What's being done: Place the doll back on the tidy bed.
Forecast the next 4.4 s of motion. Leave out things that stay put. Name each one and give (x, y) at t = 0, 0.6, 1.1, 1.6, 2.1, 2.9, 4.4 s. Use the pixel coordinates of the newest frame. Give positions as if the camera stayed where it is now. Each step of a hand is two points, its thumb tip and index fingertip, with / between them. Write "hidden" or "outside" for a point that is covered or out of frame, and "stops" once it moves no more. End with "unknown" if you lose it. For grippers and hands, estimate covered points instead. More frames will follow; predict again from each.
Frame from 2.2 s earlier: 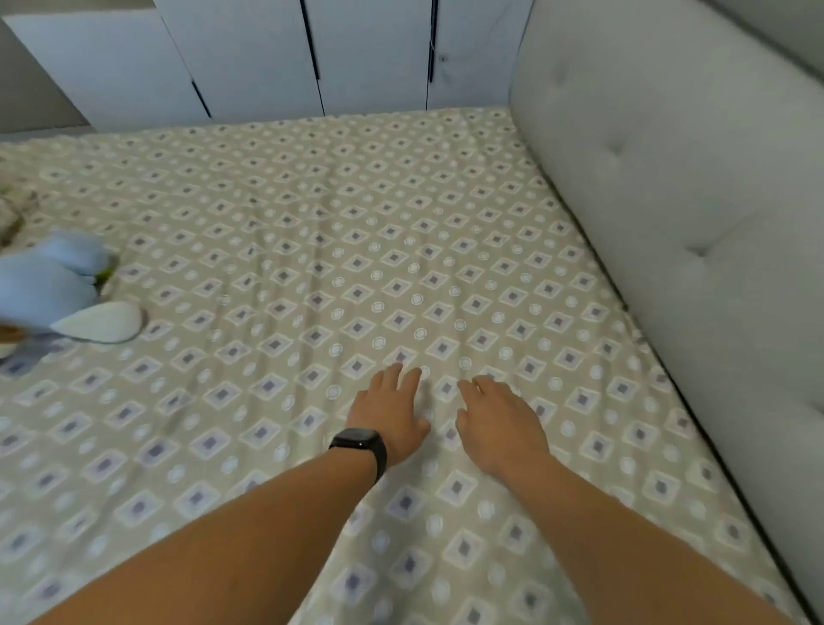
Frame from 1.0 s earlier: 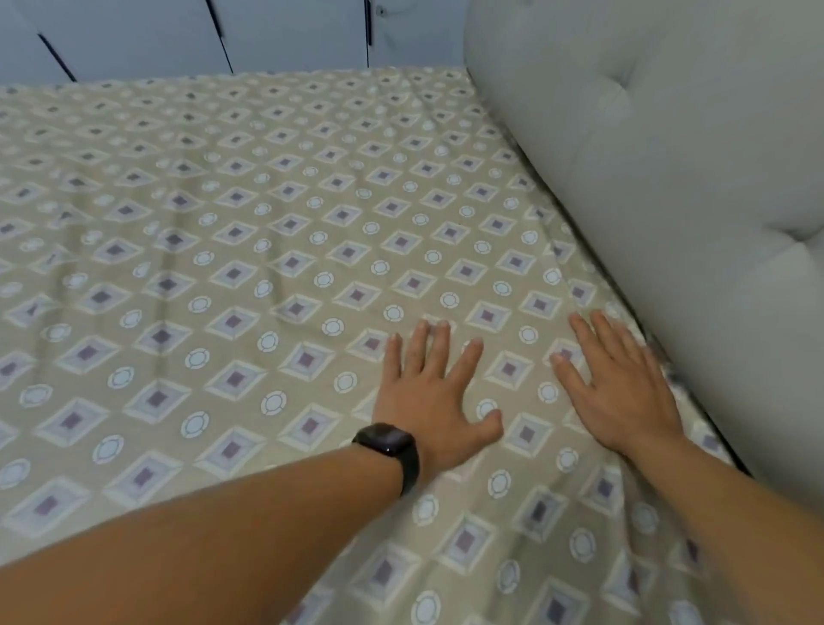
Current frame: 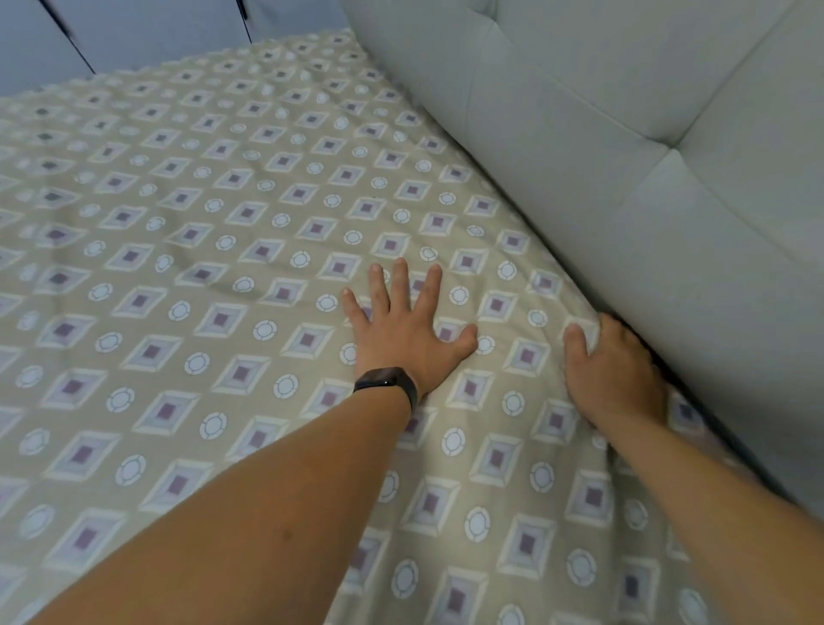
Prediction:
beige patterned bed sheet: (283, 309) (321, 335) (413, 421) outside outside outside outside
left hand: (475, 323)/(435, 264) (481, 335)/(432, 260) (642, 505)/(641, 425) outside outside outside unknown
right hand: (573, 326)/(596, 322) (628, 430)/(652, 383) (650, 469)/(687, 444) outside outside outside unknown

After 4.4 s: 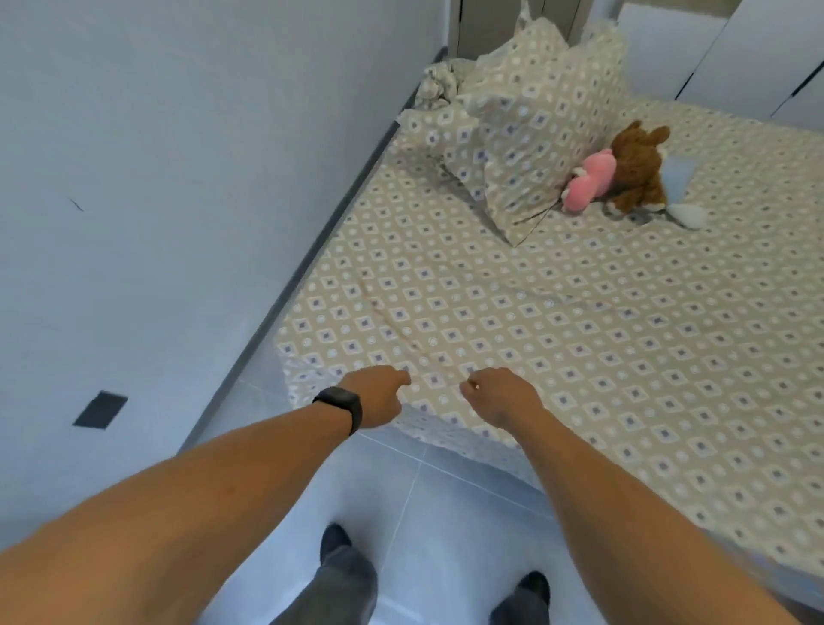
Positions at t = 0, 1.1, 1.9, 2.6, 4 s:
beige patterned bed sheet: (605, 322) (605, 322) (399, 363) (380, 376) (352, 386)
left hand: (393, 398)/(408, 378) (308, 369)/(325, 365) (320, 378)/(333, 371) (291, 360)/(281, 364) (240, 356)/(235, 360)
right hand: (466, 382)/(476, 401) (347, 387)/(358, 381) (348, 387)/(367, 392) (333, 386)/(322, 394) (300, 383)/(292, 394)

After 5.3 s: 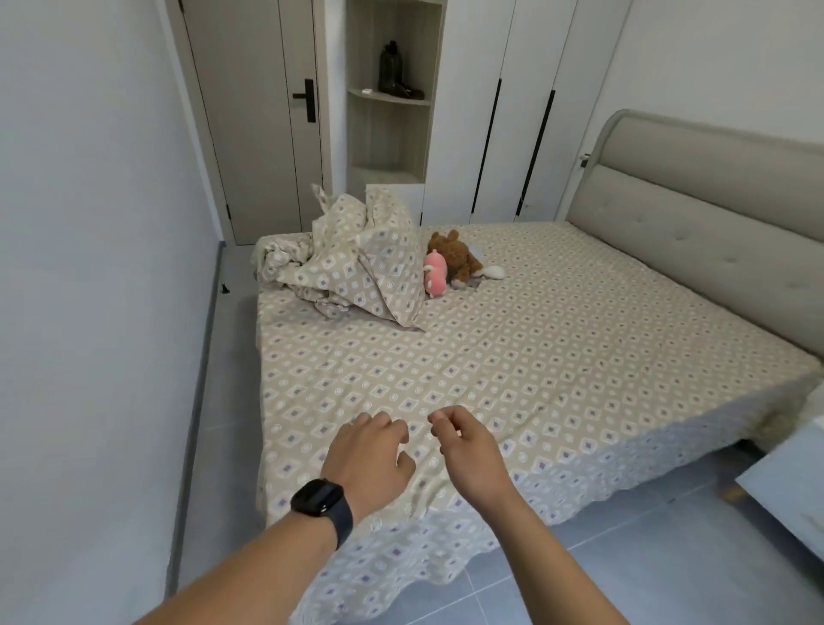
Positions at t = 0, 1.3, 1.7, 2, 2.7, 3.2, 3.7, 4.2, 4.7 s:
pink plush doll: (435, 273) (435, 273) (435, 273) (435, 273) (435, 273) (429, 278) (479, 234) (614, 222) (715, 174)
brown teddy bear: (455, 256) (455, 256) (455, 256) (455, 256) (455, 256) (439, 260) (504, 223) (641, 205) (743, 176)
light blue plush doll: (480, 264) (480, 264) (480, 264) (480, 264) (480, 264) (466, 259) (532, 242) (658, 241) (754, 263)
left hand: (411, 454)/(411, 441) (560, 181)/(566, 188) (592, 164)/(594, 170) (577, 167)/(583, 169) (457, 256)/(433, 244) (437, 282)/(409, 268) (486, 239)/(463, 233) (621, 230)/(592, 220) (708, 195)/(668, 181)
right hand: (436, 415)/(426, 426) (577, 179)/(569, 192) (618, 157)/(613, 167) (619, 163)/(614, 171) (477, 227)/(481, 222) (452, 268)/(449, 267) (508, 234)/(514, 250) (639, 231)/(636, 237) (721, 223)/(704, 241)

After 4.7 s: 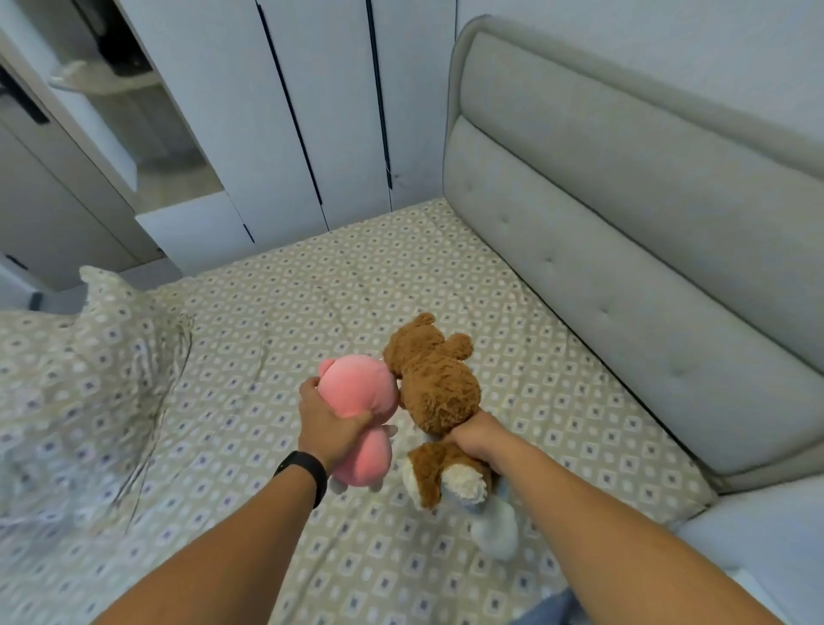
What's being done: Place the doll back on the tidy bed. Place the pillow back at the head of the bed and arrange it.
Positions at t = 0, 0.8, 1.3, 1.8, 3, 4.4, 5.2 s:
pink plush doll: (359, 415) (394, 428) (473, 366) (546, 308) (487, 292) stops
brown teddy bear: (435, 390) (510, 344) (488, 326) stops
light blue plush doll: (491, 509) (568, 446) (565, 403) (563, 370) stops
pair of patterned pillows: (84, 393) (84, 393) (84, 393) (84, 393) (84, 393) (84, 393) (101, 391)
left hand: (383, 418)/(329, 377) (417, 460)/(361, 409) (564, 354)/(497, 318) (544, 311)/(545, 317) outside outside outside
right hand: (429, 447)/(448, 425) (540, 412)/(549, 425) (571, 315)/(568, 326) (623, 286)/(622, 286) outside outside (29, 447)/(41, 406)

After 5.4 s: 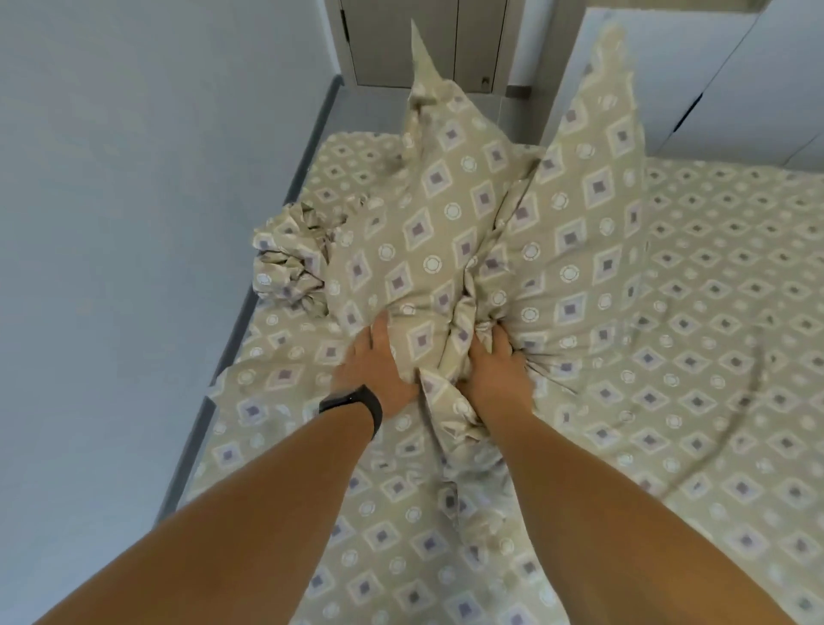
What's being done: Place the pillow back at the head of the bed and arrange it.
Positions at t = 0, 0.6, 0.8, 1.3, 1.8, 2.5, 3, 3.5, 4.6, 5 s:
pair of patterned pillows: (470, 277) (469, 295) (452, 339) outside outside hidden hidden hidden hidden hidden
left hand: (427, 376)/(381, 313) (419, 429)/(400, 393) (356, 509)/(373, 414) unknown
right hand: (451, 380)/(472, 325) (479, 380)/(485, 363) (520, 433)/(506, 401) unknown

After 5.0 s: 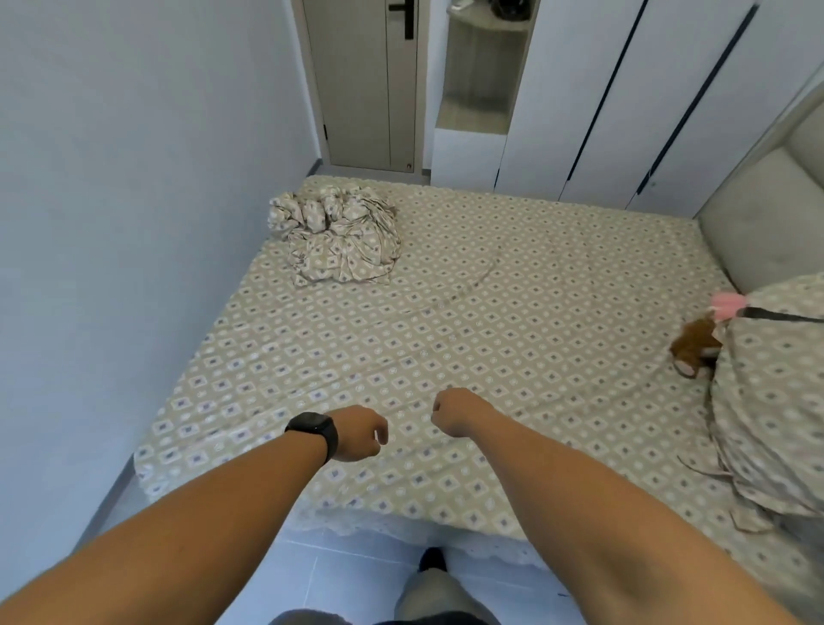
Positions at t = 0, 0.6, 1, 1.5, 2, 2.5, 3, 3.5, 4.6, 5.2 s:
beige patterned bed sheet: (476, 335) (476, 335) (476, 335) (537, 387) (536, 395) (510, 369) (477, 344) (477, 344) (414, 401) (414, 388)
left hand: (374, 442)/(384, 439) (441, 471)/(450, 471) (592, 499)/(589, 498) (587, 564)/(585, 548) (579, 569)/(582, 572) (562, 569)/(562, 565) (393, 552)/(399, 548) (337, 484)/(351, 481) (363, 505)/(373, 505) (356, 535)/(366, 533)
right hand: (442, 416)/(446, 426) (515, 521)/(515, 522) (685, 532)/(676, 537) (658, 575)/(650, 563) (656, 598)/(653, 590) (616, 563)/(610, 559) (466, 541)/(461, 536) (405, 478)/(403, 481) (431, 521)/(422, 513) (398, 535)/(397, 525)

